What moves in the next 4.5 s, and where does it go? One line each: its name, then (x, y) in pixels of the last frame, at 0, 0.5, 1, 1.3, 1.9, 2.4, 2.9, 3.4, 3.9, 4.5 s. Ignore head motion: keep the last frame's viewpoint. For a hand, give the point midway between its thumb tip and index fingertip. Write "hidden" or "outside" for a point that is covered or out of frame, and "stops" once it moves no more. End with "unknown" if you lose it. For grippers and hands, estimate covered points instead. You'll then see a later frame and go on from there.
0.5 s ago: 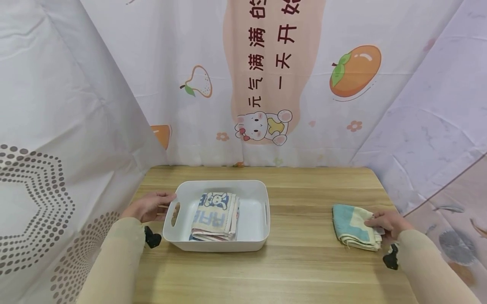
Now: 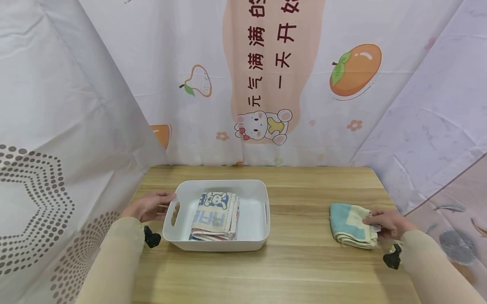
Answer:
folded blue and cream towel: (353, 225) (344, 221) (337, 218) (333, 215) (325, 207) (319, 201) (312, 196) (305, 193) (297, 193) (289, 194)
left hand: (174, 199) (173, 199) (173, 198) (170, 191) (177, 175) (196, 174) (212, 177) (225, 179) (237, 182) (251, 185)
right hand: (369, 224) (360, 218) (353, 214) (348, 211) (339, 201) (331, 194) (325, 188) (317, 185) (308, 185) (300, 186)

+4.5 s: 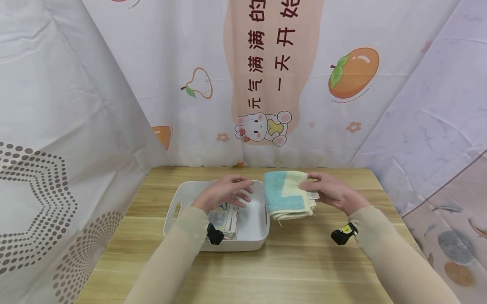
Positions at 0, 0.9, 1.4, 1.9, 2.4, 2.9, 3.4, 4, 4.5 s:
folded blue and cream towel: (288, 194) (279, 197) (275, 196) (263, 192) (253, 192) (238, 197) (225, 197) (217, 200) (214, 206)
left hand: (250, 185) (262, 189) (261, 186) (251, 180) (241, 179) (228, 183) (215, 186) (207, 189) (205, 193)
right hand: (299, 186) (291, 188) (286, 189) (277, 191) (264, 198) (250, 196) (239, 188) (230, 192) (229, 199)

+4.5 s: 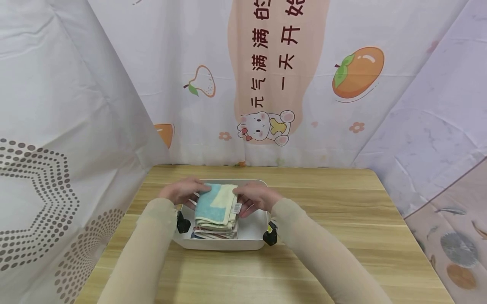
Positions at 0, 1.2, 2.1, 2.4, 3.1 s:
right hand: (231, 198) (231, 208) stops

